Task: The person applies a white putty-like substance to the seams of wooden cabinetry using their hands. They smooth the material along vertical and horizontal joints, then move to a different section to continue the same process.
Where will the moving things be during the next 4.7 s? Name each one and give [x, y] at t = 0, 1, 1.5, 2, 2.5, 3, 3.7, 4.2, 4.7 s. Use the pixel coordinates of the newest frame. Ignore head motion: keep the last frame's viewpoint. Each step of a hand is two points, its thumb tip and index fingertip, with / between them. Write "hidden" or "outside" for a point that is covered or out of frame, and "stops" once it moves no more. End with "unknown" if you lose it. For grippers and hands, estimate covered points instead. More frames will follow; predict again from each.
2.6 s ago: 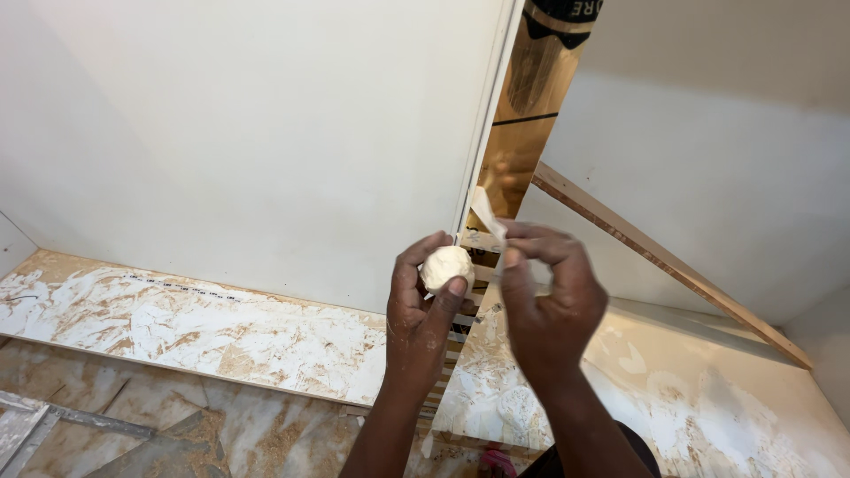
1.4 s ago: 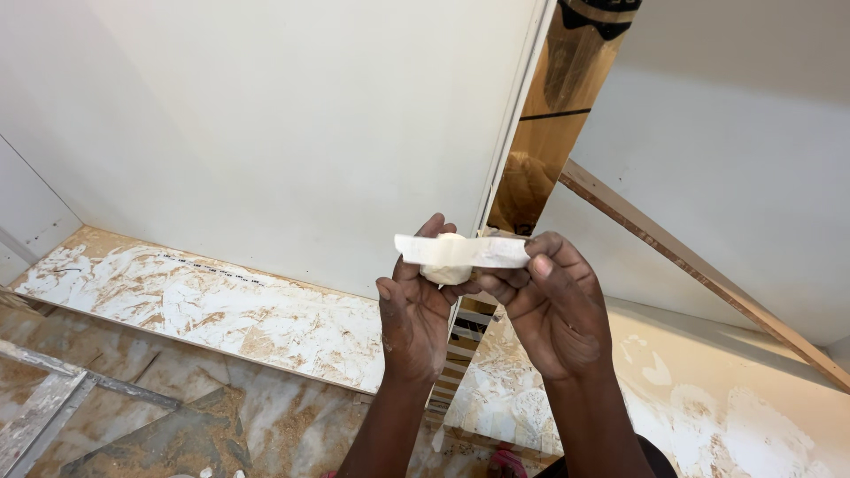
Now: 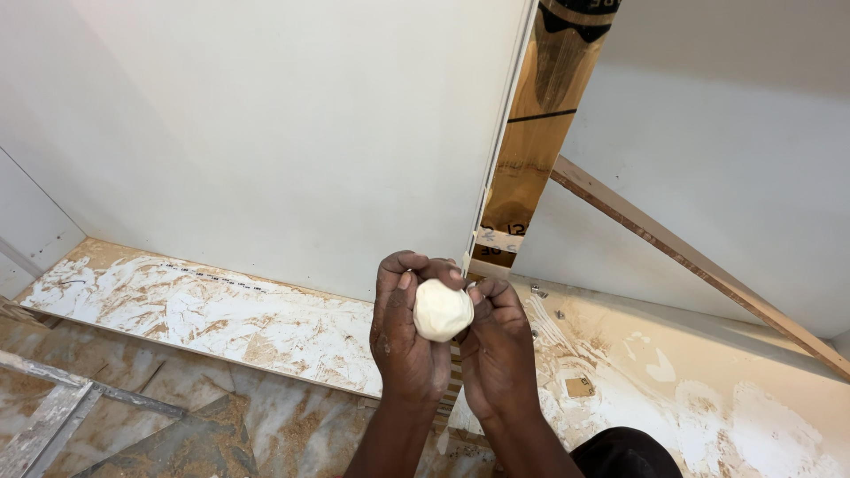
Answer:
ball of white masking tape: [442, 309] [487, 333] [489, 333] [468, 328] [474, 312] [443, 276] [372, 269] [360, 285] [392, 272]
strip of masking tape: [498, 240] [498, 240] [498, 240] [498, 240] [498, 240] [511, 243] [457, 232] [364, 231] [458, 246]
left hand: [406, 276]/[421, 261] [428, 298]/[479, 289] [459, 299]/[484, 303] [443, 288]/[473, 301] [468, 301]/[476, 273] [457, 293]/[431, 239] [389, 282]/[355, 228] [361, 289]/[345, 263] [335, 280]/[385, 240]
right hand: [480, 291]/[476, 291] [497, 357]/[529, 333] [497, 353]/[526, 333] [532, 240]/[528, 221] [523, 234]/[523, 228] [529, 257]/[550, 228] [408, 304]/[429, 241] [391, 305]/[373, 275] [509, 310]/[478, 267]

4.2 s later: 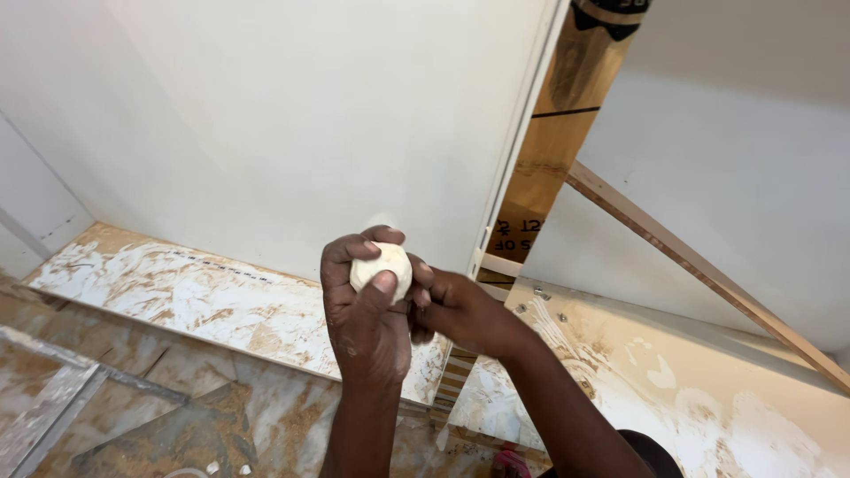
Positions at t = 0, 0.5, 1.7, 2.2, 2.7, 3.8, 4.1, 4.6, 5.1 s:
ball of white masking tape: [381, 272] [411, 261] [428, 274] [466, 308] [496, 338] [510, 307] [490, 281] [460, 330] [478, 285]
strip of masking tape: [382, 222] [478, 237] [454, 291] [488, 325] [525, 363] hidden hidden hidden hidden
left hand: [383, 276]/[366, 250] [357, 266]/[404, 230] [392, 252]/[420, 247] [444, 272]/[464, 278] [479, 288]/[477, 279] [550, 321]/[528, 274] [529, 297]/[485, 237] [485, 327]/[456, 291] [495, 278]/[472, 253]
right hand: [406, 295]/[388, 265] [526, 302]/[495, 259] [488, 312]/[477, 319] [480, 317]/[475, 305] [513, 365]/[526, 325] [566, 260]/[563, 247] [533, 264]/[530, 242] [534, 244]/[534, 239] [529, 274]/[533, 240]

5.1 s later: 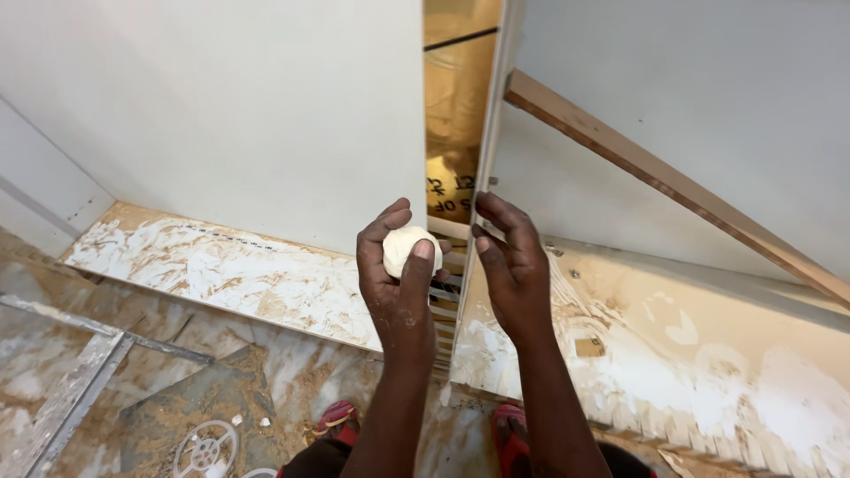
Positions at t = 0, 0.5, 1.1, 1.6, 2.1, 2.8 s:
ball of white masking tape: [410, 252] [393, 323] [407, 272] [406, 275] [405, 275] [414, 285]
left hand: [425, 245]/[406, 217] [398, 296]/[408, 305] [426, 282]/[397, 238] [425, 287]/[400, 245] [425, 284]/[400, 246] [436, 298]/[409, 255]
right hand: [482, 238]/[486, 199] [467, 256]/[485, 201] [481, 235]/[478, 212] [473, 229]/[473, 217] [480, 222]/[477, 220] [484, 225]/[479, 227]

